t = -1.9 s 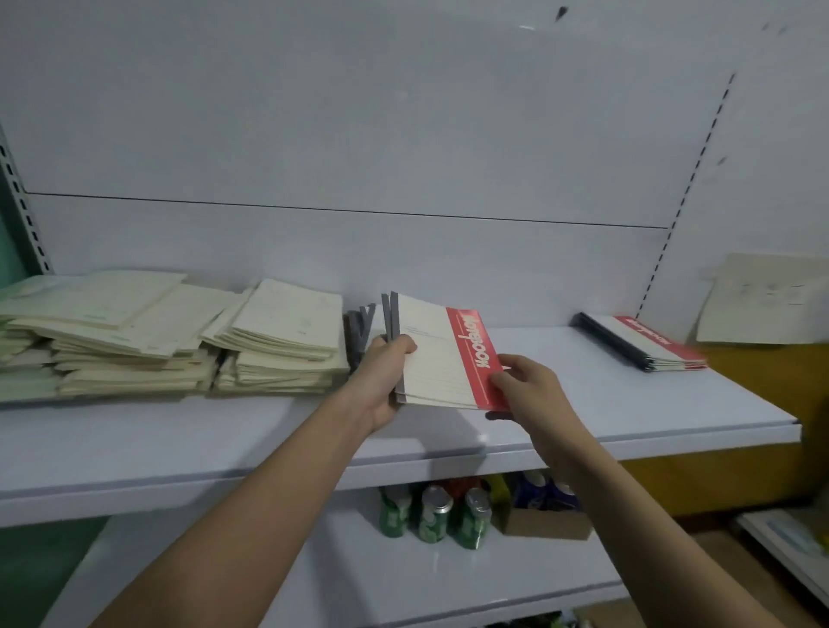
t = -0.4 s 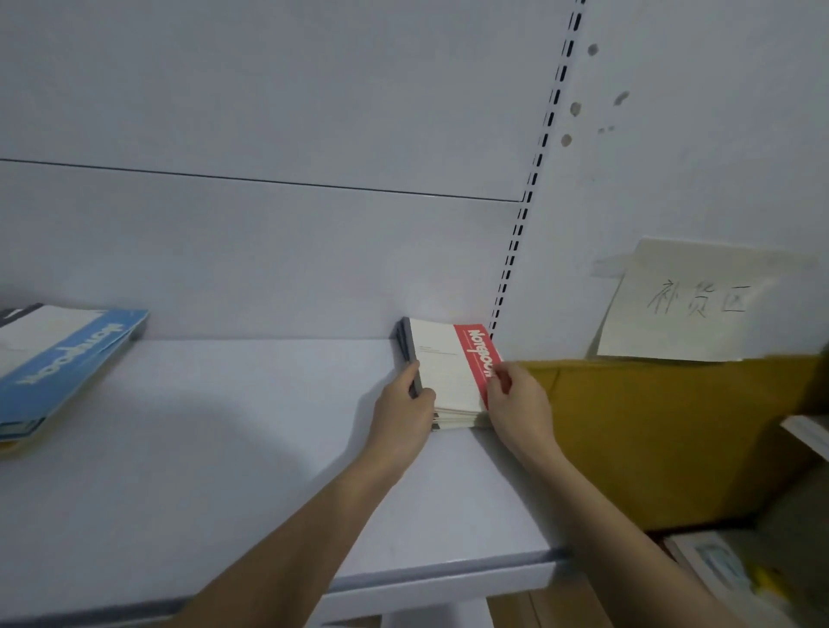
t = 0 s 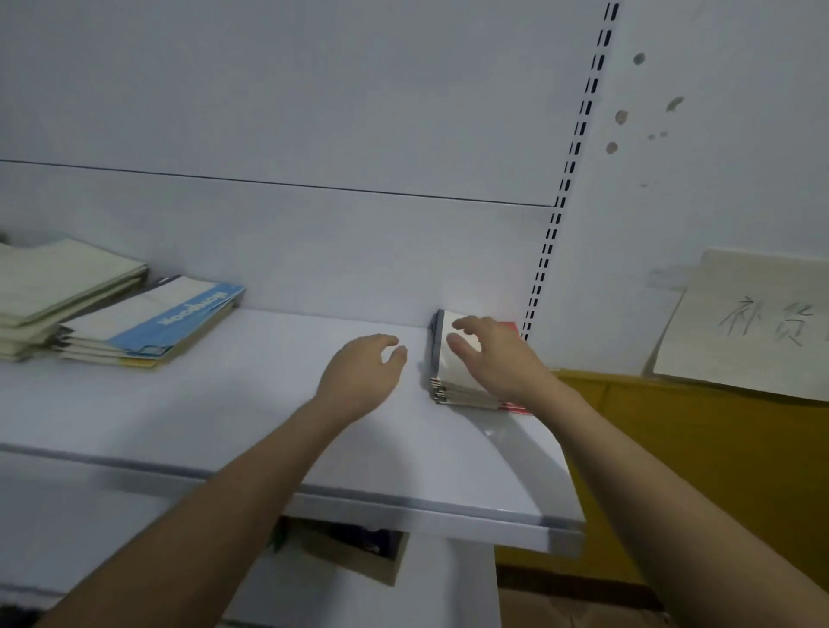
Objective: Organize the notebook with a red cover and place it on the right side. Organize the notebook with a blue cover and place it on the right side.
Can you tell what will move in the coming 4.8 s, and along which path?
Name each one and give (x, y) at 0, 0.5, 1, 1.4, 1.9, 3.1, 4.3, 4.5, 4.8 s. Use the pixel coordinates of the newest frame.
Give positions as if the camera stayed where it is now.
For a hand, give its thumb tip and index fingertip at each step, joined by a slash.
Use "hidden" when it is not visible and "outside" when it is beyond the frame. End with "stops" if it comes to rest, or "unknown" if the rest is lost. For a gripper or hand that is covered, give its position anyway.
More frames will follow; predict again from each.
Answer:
blue-striped notebook bunch: (155, 315) (155, 315) (155, 315) (155, 315) (151, 308) (49, 279) (19, 284) (10, 288) outside
left hand: (401, 345)/(397, 337) (136, 365)/(147, 348) outside/(0, 342) (14, 312)/(36, 308) (29, 298)/(42, 319) outside outside/(1, 270) outside outside
right hand: (451, 334)/(453, 324) (211, 366)/(243, 353) (38, 362)/(89, 350) (62, 341)/(121, 310) (110, 351)/(88, 330) (93, 343)/(102, 332) (77, 339)/(115, 324) (93, 330)/(106, 333) outside

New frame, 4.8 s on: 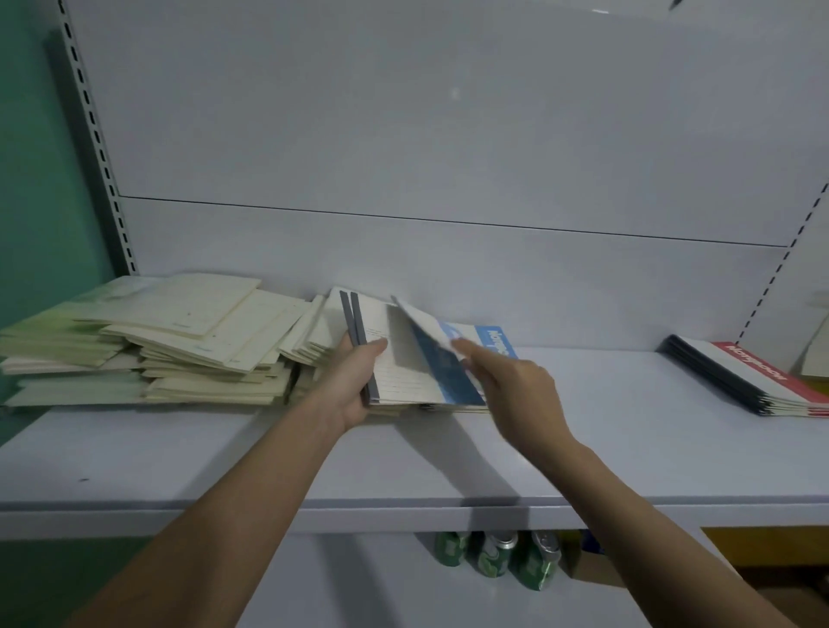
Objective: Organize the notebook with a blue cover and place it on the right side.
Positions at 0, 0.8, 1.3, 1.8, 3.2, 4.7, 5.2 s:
blue-striped notebook bunch: (408, 352) (576, 372) (666, 390) (658, 379) (665, 376) stops
blue-striped notebook bunch: hidden (468, 355) (468, 355) (468, 355) (468, 355) (372, 355) (413, 359)
left hand: (386, 339)/(387, 325) (559, 362)/(547, 356) (653, 405)/(657, 396) (638, 383)/(615, 360) (426, 360)/(425, 364) (363, 352)/(363, 336) (397, 328)/(414, 346)
right hand: (468, 360)/(453, 341) (631, 401)/(637, 376) (717, 407)/(712, 399) (702, 395)/(694, 387) (450, 388)/(459, 364) (484, 397)/(465, 383) (445, 399)/(423, 375)

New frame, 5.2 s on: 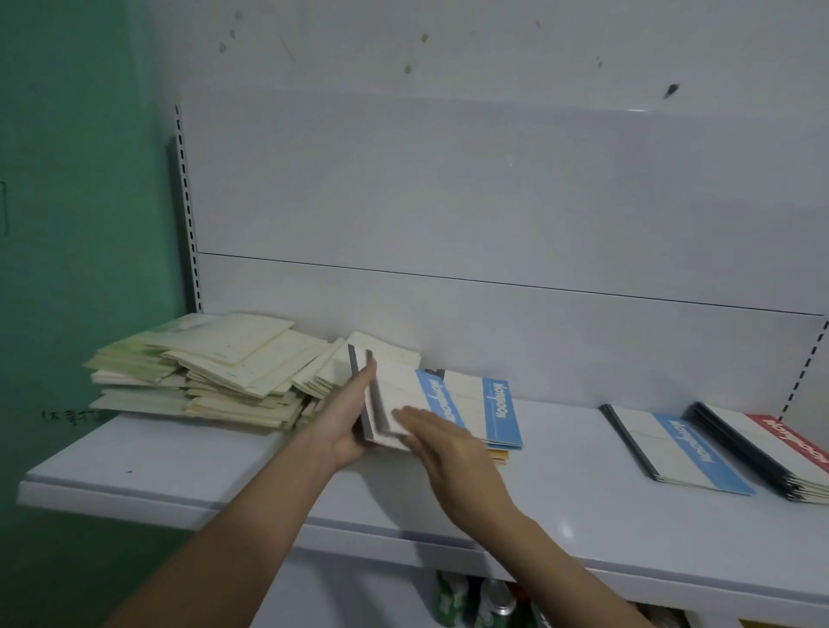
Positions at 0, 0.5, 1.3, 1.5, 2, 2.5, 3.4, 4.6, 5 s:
blue-striped notebook bunch: (405, 400) (382, 400) (418, 407) (424, 415) (519, 432) (658, 463) (666, 441) (676, 446) (676, 446)
left hand: (381, 369)/(400, 386) (358, 401)/(365, 382) (386, 379)/(400, 385) (402, 404)/(402, 393) (495, 408)/(494, 408) (647, 471)/(627, 449) (670, 445)/(647, 420) (409, 433)/(410, 437) (424, 395)/(443, 415)
right hand: (405, 433)/(394, 411) (448, 434)/(458, 422) (407, 449)/(400, 426) (418, 453)/(410, 427) (567, 460)/(570, 437) (725, 481)/(723, 459) (712, 445)/(699, 425) (452, 449)/(454, 432) (489, 445)/(461, 414)

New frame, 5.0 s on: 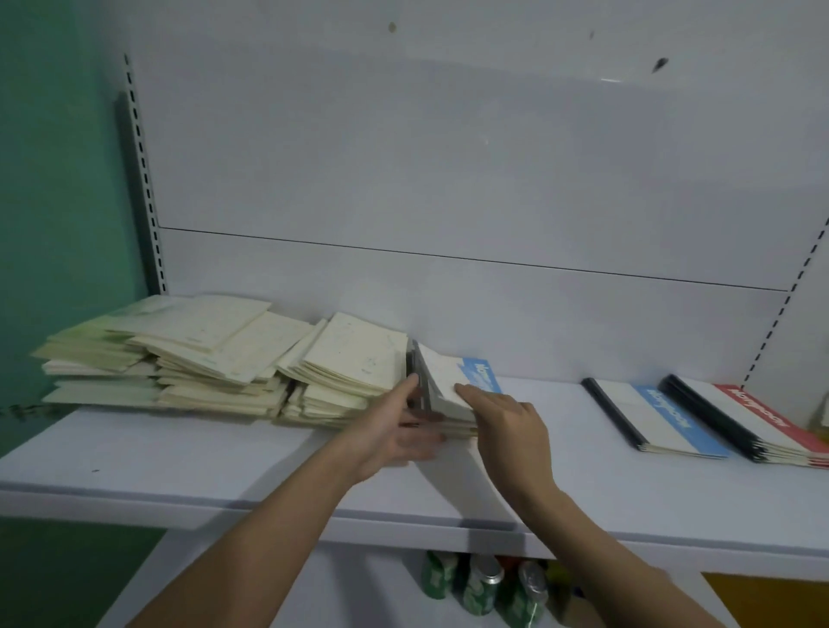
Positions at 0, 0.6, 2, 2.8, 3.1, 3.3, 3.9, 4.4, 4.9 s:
blue-striped notebook bunch: (456, 379) (373, 361) (357, 378) (385, 400) (393, 410) (402, 408) (563, 428) (681, 429) (652, 413)
left hand: (421, 376)/(440, 396) (349, 355)/(349, 335) (322, 374)/(329, 358) (345, 387)/(351, 372) (351, 387)/(365, 379) (378, 399)/(380, 384) (552, 416)/(519, 402) (684, 459)/(674, 431) (641, 426)/(626, 418)
right hand: (487, 424)/(458, 394) (434, 416)/(451, 384) (432, 429)/(431, 403) (388, 431)/(373, 403) (367, 468)/(361, 428) (384, 472)/(370, 432) (637, 467)/(626, 438) (751, 452)/(744, 423) (690, 434)/(686, 422)

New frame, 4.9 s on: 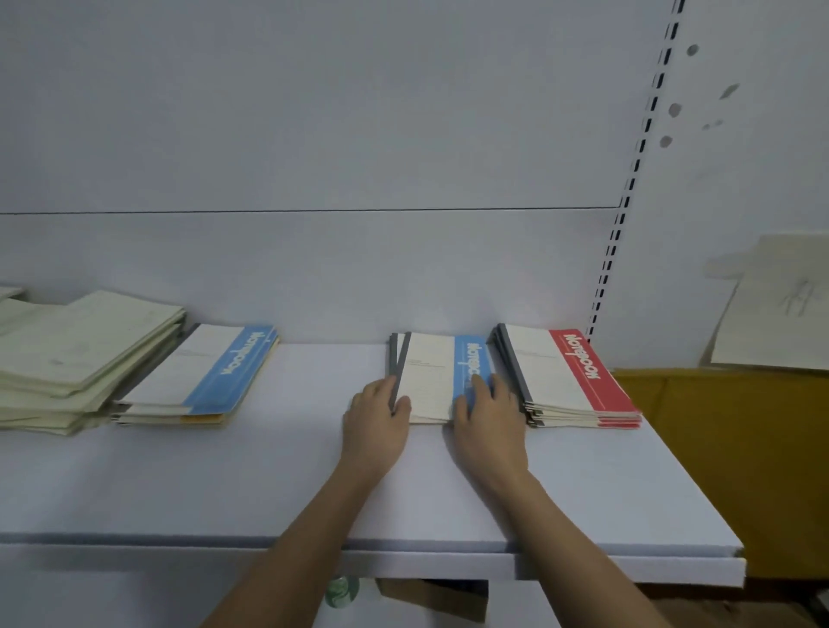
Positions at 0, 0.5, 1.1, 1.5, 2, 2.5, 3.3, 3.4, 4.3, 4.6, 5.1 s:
blue-striped notebook bunch: (201, 368) (201, 368) (201, 368) (201, 368) (182, 366) (113, 370) (69, 369) (80, 369) (45, 375) (30, 383) (48, 385)
left hand: (400, 396)/(399, 386) (378, 385)/(371, 366) (106, 358)/(127, 373) (39, 371)/(71, 362) (56, 390)/(91, 410) (14, 380)/(41, 349) outside/(7, 357) outside/(13, 357) outside outside outside
right hand: (461, 400)/(471, 384) (445, 394)/(454, 367) (188, 380)/(221, 362) (104, 410)/(166, 381) (129, 419)/(116, 386) (91, 389)/(117, 383) (134, 377)/(141, 356) (121, 361)/(123, 336) (122, 427)/(160, 394) (137, 397)/(142, 373) outside

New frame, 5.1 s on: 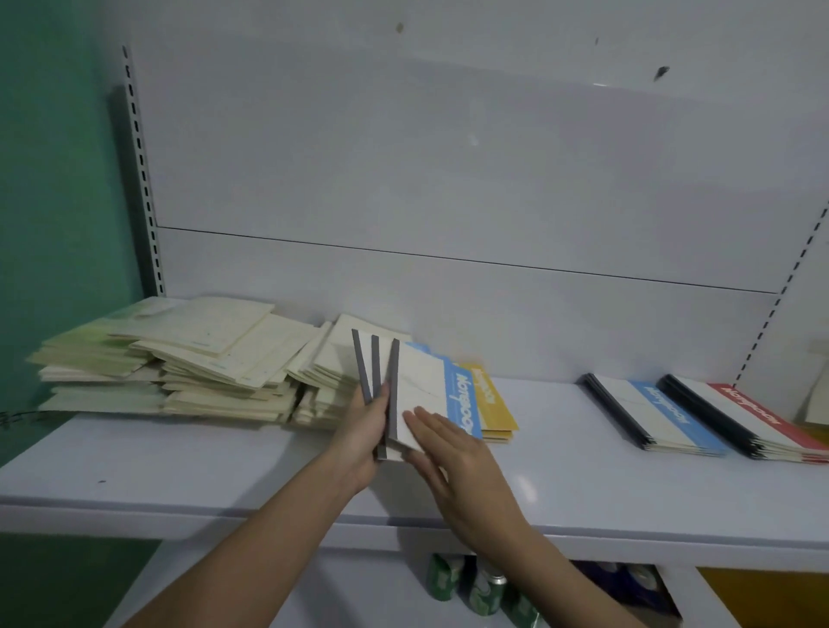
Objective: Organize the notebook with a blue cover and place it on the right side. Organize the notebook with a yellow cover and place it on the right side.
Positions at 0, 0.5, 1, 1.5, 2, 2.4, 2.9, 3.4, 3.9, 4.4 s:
blue-striped notebook bunch: (424, 392) (462, 416) (590, 431) (658, 408) stops
yellow-striped notebook bunch: (487, 395) (487, 395) (487, 395) (487, 395) (487, 395) (487, 395) (487, 395) (467, 400) (460, 396) (390, 374)
left hand: (391, 377)/(404, 372) (435, 407)/(422, 390) (571, 431)/(569, 409) (648, 416)/(641, 399) (668, 442)/(654, 409) (641, 412)/(621, 391) (463, 418)/(453, 407) (422, 440)/(426, 450) (449, 388)/(457, 386) (374, 373)/(371, 347)
right hand: (410, 449)/(403, 416) (508, 441)/(503, 435) (635, 442)/(642, 420) (696, 413)/(692, 407) (688, 421)/(683, 413) (685, 402)/(676, 383) (483, 421)/(481, 402) (457, 447)/(463, 437) (467, 447)/(451, 410) (449, 413)/(453, 387)

